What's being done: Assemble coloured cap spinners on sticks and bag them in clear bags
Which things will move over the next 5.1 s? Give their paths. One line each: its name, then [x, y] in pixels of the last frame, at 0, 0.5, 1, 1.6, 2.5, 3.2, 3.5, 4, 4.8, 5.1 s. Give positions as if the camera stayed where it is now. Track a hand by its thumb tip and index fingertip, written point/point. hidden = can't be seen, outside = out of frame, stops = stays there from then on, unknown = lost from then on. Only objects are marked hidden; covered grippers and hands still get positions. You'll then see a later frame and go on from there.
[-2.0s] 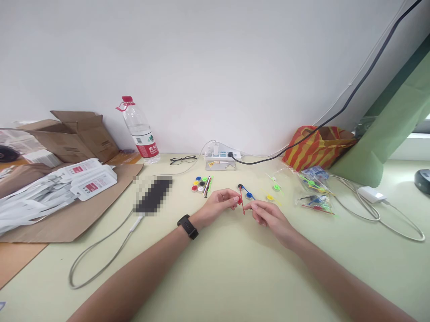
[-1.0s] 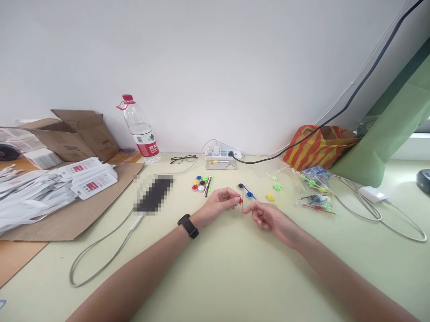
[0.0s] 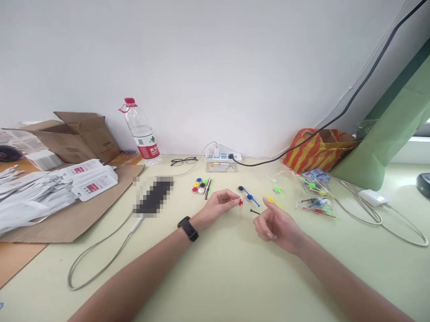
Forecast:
left hand: [241, 202]/[240, 202] [241, 203]/[240, 203] [242, 203]/[240, 205] [242, 204]/[241, 206] [240, 201]/[239, 202] [240, 202]/[240, 201] [238, 203]/[240, 199] [241, 204]/[241, 199] [246, 212]/[244, 209] [246, 210]/[245, 199]
right hand: [262, 200]/[272, 235] [256, 202]/[245, 214] [256, 209]/[255, 189] [254, 208]/[247, 219] [258, 202]/[262, 236] [258, 199]/[242, 210] [252, 207]/[249, 210] [253, 209]/[250, 207] [248, 216]/[247, 222] [249, 214]/[248, 221]

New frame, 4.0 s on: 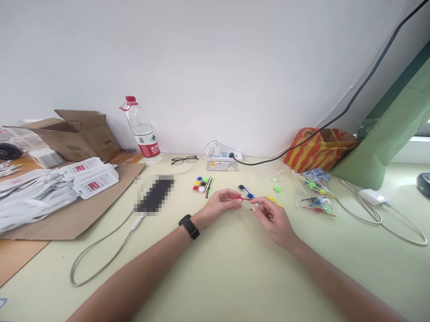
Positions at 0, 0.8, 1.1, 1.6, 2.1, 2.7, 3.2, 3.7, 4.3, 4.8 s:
red cap spinner on stick: [241, 199] [239, 205] [242, 206] [275, 192] stops
black arrow stick: [257, 212] [257, 212] [257, 212] [257, 212] [257, 212] [256, 226] [257, 223] [259, 209] [252, 209] [252, 210]
left hand: [242, 203]/[242, 198] [247, 211]/[244, 208] [247, 209]/[245, 199] [246, 219]/[250, 204] [248, 222]/[253, 212] [247, 219]/[249, 217] [246, 216]/[247, 217] [256, 229]/[256, 225] [254, 223]/[253, 225] [256, 224]/[255, 226]
right hand: [253, 209]/[251, 206] [249, 215]/[247, 221] [249, 213]/[249, 220] [286, 183]/[282, 184] [286, 192]/[287, 194] [261, 224]/[265, 227] [258, 226]/[266, 233] [259, 209]/[261, 216] [252, 210]/[254, 218] [252, 207]/[254, 216]

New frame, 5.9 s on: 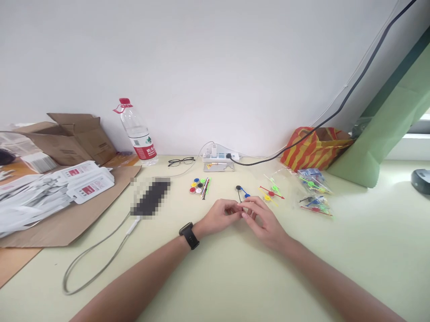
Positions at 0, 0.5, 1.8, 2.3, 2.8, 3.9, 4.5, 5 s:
black arrow stick: [241, 207] [247, 197] [253, 199] [253, 207] [248, 212] [238, 215] stops
black round cap: [239, 188] [239, 188] [238, 187] [239, 202] [235, 217] stops
left hand: [247, 213]/[246, 219] [242, 206]/[242, 205] [242, 208]/[242, 209] [236, 198]/[237, 198] [235, 195]/[239, 202] [241, 212]/[243, 214] [239, 215]/[241, 210] [240, 216]/[243, 213]
right hand: [246, 215]/[238, 209] [245, 214]/[240, 199] [247, 211]/[246, 200] [252, 202]/[263, 216] [249, 207]/[261, 218] [243, 216]/[241, 220] stops

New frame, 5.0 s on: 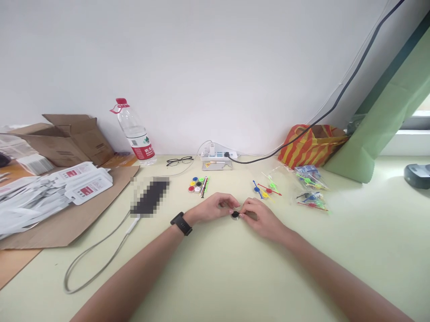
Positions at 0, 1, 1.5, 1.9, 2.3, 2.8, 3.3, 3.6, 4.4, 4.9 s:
left hand: [238, 214]/[241, 211] [228, 190]/[230, 194] [228, 192]/[229, 195] [229, 193]/[229, 196] [230, 194]/[230, 196] [237, 209]/[237, 207] [240, 216]/[239, 215] [240, 217]/[239, 213] [225, 189]/[229, 192] [225, 189]/[228, 190]
right hand: [242, 216]/[240, 220] [253, 197]/[254, 210] [254, 200]/[261, 211] [249, 208]/[251, 214] [247, 209]/[249, 216] [245, 216]/[244, 216] [245, 211]/[244, 211] [247, 205]/[245, 206] [269, 186]/[272, 181] [263, 192]/[264, 185]

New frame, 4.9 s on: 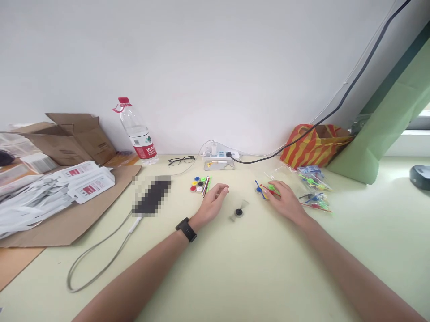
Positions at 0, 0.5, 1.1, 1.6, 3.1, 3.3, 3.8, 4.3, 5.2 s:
red cap spinner on stick: [269, 190] [268, 192] hidden hidden [253, 208] stops
black arrow stick: [239, 211] [239, 211] [239, 211] [239, 211] [233, 209] stops
blue cap spinner on stick: [259, 190] [259, 190] [254, 194] [253, 192] [245, 211] stops
yellow cap spinner on stick: [266, 194] [266, 200] [267, 202] hidden [254, 218] stops
green cap spinner on stick: [272, 188] [270, 190] [262, 195] [258, 190] [240, 205] [240, 209] [238, 205] stops
white cap spinner on stick: hidden [258, 182] [258, 182] [252, 186] hidden hidden hidden [237, 208] [237, 208]
clear plastic bag: hidden [278, 173] [278, 173] [278, 173] [278, 173] [274, 173] [249, 177] [253, 181] [253, 208]
left hand: [228, 189]/[231, 190] [228, 189]/[232, 191] [228, 189]/[232, 192] [228, 189]/[231, 192] [247, 225]/[249, 200] [249, 229]/[254, 205] [239, 198]/[240, 181] [242, 165]/[239, 168] [237, 179]/[234, 179]
right hand: [266, 192]/[267, 185] [265, 193]/[264, 190] [260, 201]/[255, 190] [252, 192]/[249, 184] [258, 184]/[254, 181] [256, 182]/[255, 174] [255, 176]/[255, 181] [249, 176]/[247, 174] [243, 166]/[235, 170]

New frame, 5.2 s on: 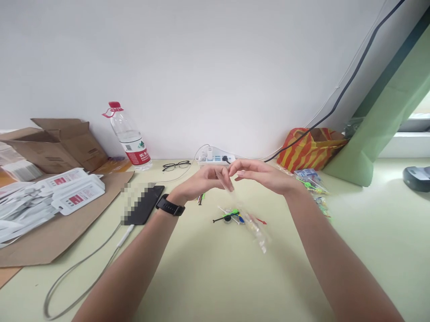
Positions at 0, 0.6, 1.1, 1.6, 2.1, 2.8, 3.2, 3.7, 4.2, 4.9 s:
clear plastic bag: [250, 219] [229, 184] [220, 179] [217, 184] [229, 201] [220, 184] [219, 185] [228, 191] [239, 195] [246, 181]
right hand: [238, 173]/[231, 178] [241, 166]/[244, 170] [243, 158]/[247, 162] [258, 165]/[246, 178] [248, 196]/[235, 206] [258, 170]/[240, 168] [243, 178]/[233, 180] [245, 192]/[227, 191] [270, 205]/[223, 189] [261, 172]/[232, 174]

